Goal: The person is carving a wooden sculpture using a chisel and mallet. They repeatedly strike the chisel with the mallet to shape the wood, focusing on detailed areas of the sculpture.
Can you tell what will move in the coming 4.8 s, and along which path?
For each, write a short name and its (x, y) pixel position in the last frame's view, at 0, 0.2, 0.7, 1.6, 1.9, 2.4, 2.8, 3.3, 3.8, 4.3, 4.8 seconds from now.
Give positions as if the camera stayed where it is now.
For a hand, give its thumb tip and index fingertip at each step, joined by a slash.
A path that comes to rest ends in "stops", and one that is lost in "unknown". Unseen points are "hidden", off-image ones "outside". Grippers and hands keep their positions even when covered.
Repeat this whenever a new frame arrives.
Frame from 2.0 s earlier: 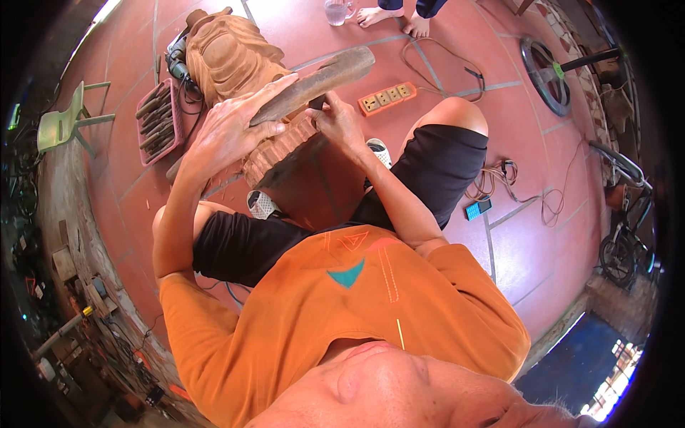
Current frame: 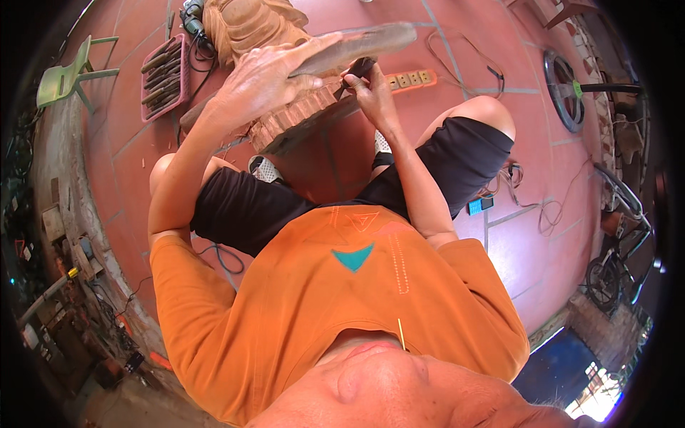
long wooden mallet: (308, 66) (319, 64) (299, 59) (311, 67) (297, 54) (311, 70) (309, 65) (311, 70) (320, 72) stops
dark-handled chisel: (353, 75) (353, 76) (365, 71) (364, 74) (368, 74) (364, 77) (359, 74) (352, 76) (357, 75) stops
left hand: (321, 82)/(338, 33) (329, 81)/(347, 33) (315, 74)/(326, 24) (322, 85)/(339, 40) (310, 72)/(320, 23) (320, 86)/(335, 39) (320, 81)/(333, 31) (318, 88)/(335, 39) (331, 87)/(343, 40) (330, 89)/(342, 40) (322, 87)/(341, 39)
right hand: (346, 76)/(350, 66) (346, 75)/(350, 65) (358, 73)/(361, 65) (358, 68)/(359, 65) (365, 68)/(364, 65) (360, 71)/(361, 64) (353, 73)/(356, 63) (340, 77)/(352, 64) (346, 74)/(354, 67) (345, 73)/(353, 68) (339, 73)/(355, 58)

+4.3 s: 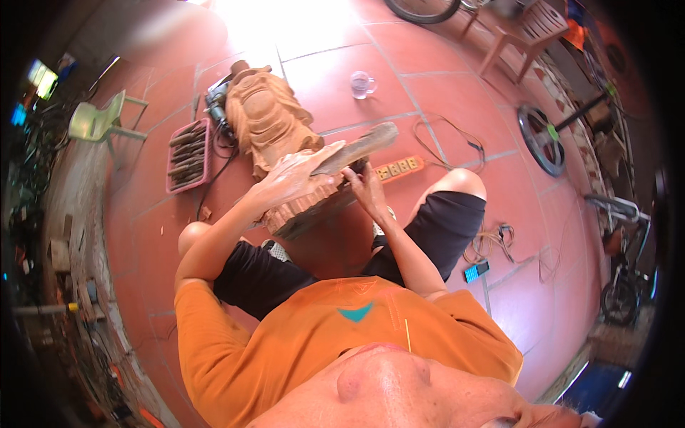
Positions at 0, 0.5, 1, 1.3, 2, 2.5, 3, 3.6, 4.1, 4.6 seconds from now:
long wooden mallet: (327, 167) (327, 165) (329, 159) (329, 156) (318, 161) (326, 154) (330, 156) (310, 151) (310, 149) (305, 151)
left hand: (332, 181)/(340, 141) (326, 180)/(339, 140) (323, 173)/(342, 139) (323, 171)/(340, 137) (330, 175)/(338, 135) (341, 171)/(349, 126) (340, 173)/(356, 132) (325, 166)/(330, 125) (323, 166)/(329, 124) (317, 166)/(321, 125)
right hand: (345, 169)/(351, 165) (339, 169)/(352, 155) (334, 166)/(348, 159) (334, 167)/(350, 153) (349, 168)/(354, 162) (342, 169)/(349, 164) (342, 168)/(350, 162) (351, 167)/(353, 165) stops

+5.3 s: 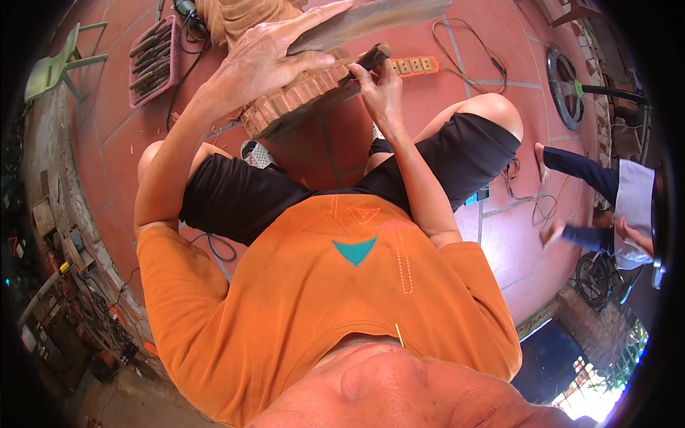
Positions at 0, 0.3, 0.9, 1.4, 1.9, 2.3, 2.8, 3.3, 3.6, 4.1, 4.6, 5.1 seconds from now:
long wooden mallet: (310, 41) (320, 58) (310, 46) (303, 40) (297, 46) (253, 38) (274, 33) (313, 37) (308, 46) (297, 25) (286, 14) (279, 14)
dark-handled chisel: (365, 63) (362, 65) (373, 64) (357, 64) (360, 59) (376, 55) (355, 57) stops
left hand: (330, 63)/(350, 4) (323, 76)/(352, 29) (325, 63)/(347, 12) (322, 59)/outside (320, 64)/(323, 10) (290, 45)/outside (309, 48)/outside (333, 62)/(316, 13) (312, 70)/(305, 32) (304, 39)/(302, 31) (293, 21)/(290, 26) (293, 15)/(292, 17)
right hand: (351, 65)/(361, 59) (345, 68)/(358, 61) (365, 58)/(367, 55) (343, 68)/(355, 61) (343, 62)/(359, 59) (365, 54)/(373, 49) (341, 58)/(357, 54) (333, 61)/(348, 53) (332, 60)/(349, 53) (340, 51)/(354, 48) (338, 53)/(354, 48) (338, 54)/(349, 54)

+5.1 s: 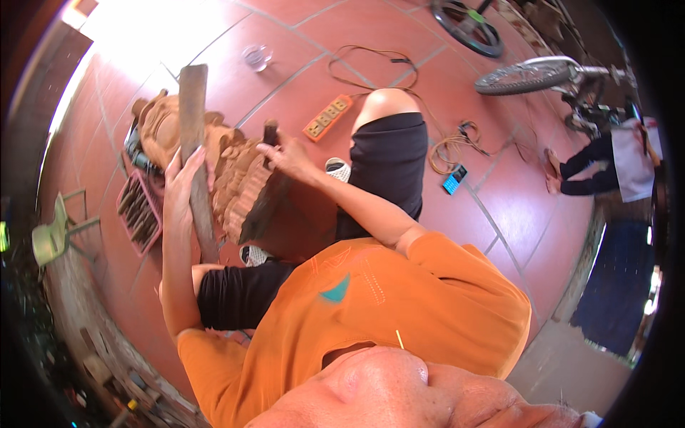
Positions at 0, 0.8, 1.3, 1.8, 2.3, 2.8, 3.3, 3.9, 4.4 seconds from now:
long wooden mallet: (193, 152) (192, 161) (197, 173) (204, 167) (212, 164) (224, 167) (224, 159) stops
dark-handled chisel: (270, 141) (270, 140) (284, 131) (271, 139) (265, 139) (262, 143) (267, 138) (264, 139) (271, 136)
left hand: (200, 148)/(203, 148) (199, 150)/(201, 155) (207, 155)/(209, 156) (221, 158)/(218, 149) (237, 166)/(212, 127) (238, 174)/(224, 134) (240, 168)/(224, 128) (244, 167)/(226, 127) (241, 162)/(224, 124)
right hand: (258, 148)/(269, 142) (259, 146)/(266, 141) (274, 131)/(275, 131) (259, 147)/(266, 139) (254, 147)/(263, 140) (250, 150)/(261, 140) (255, 141)/(262, 134) (253, 147)/(262, 139) (260, 136)/(266, 134)

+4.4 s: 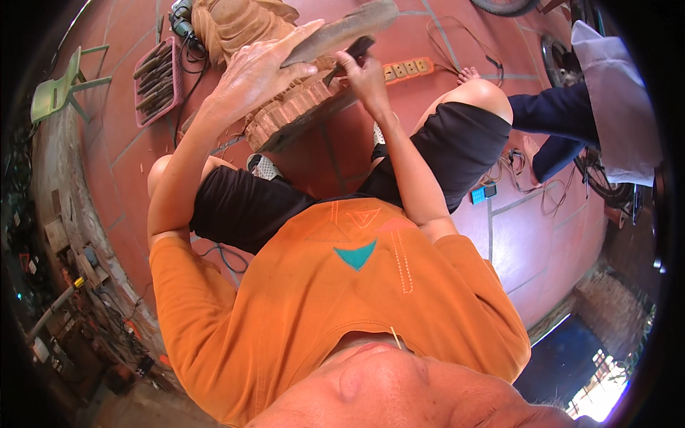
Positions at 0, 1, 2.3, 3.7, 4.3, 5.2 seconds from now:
long wooden mallet: (300, 53) (293, 53) (232, 88) (260, 119) (253, 125) (269, 122)
dark-handled chisel: (349, 59) (343, 58) (325, 64) (318, 64) (355, 49) (321, 63)
left hand: (316, 69)/(319, 21) (315, 68)/(315, 15) (249, 86)/(248, 76) (272, 123)/(264, 112) (256, 122)/(263, 117) (286, 128)/(267, 104)
right hand: (338, 52)/(343, 54) (330, 59)/(339, 57) (310, 74)/(324, 59) (309, 74)/(317, 59) (338, 53)/(348, 49) (310, 75)/(322, 59)

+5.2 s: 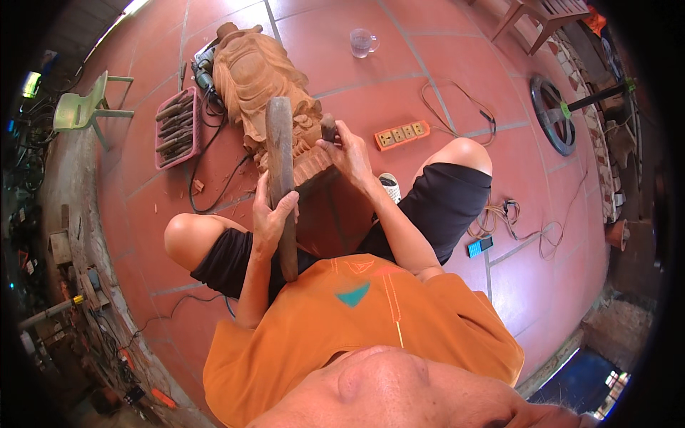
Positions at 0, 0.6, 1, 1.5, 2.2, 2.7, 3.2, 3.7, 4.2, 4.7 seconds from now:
dark-handled chisel: (329, 132) (328, 133) (326, 136) (326, 136) (340, 128) (335, 129) (325, 141) (314, 149) (333, 130) (340, 130)
left hand: (296, 192)/(280, 168) (301, 190)/(283, 167) (302, 191)/(284, 168) (308, 194)/(289, 168) (297, 192)/(279, 166) (299, 191)/(280, 166) (305, 190)/(277, 157) (297, 190)/(268, 154) (297, 190)/(270, 160) (295, 192)/(271, 163)
right hand: (319, 142)/(330, 127) (319, 143)/(329, 128) (318, 146)/(325, 130) (316, 147)/(325, 132) (328, 135)/(335, 123) (322, 139)/(331, 124) (313, 149)/(320, 131) (312, 156)/(313, 138) (321, 140)/(329, 127) (328, 139)/(335, 127)

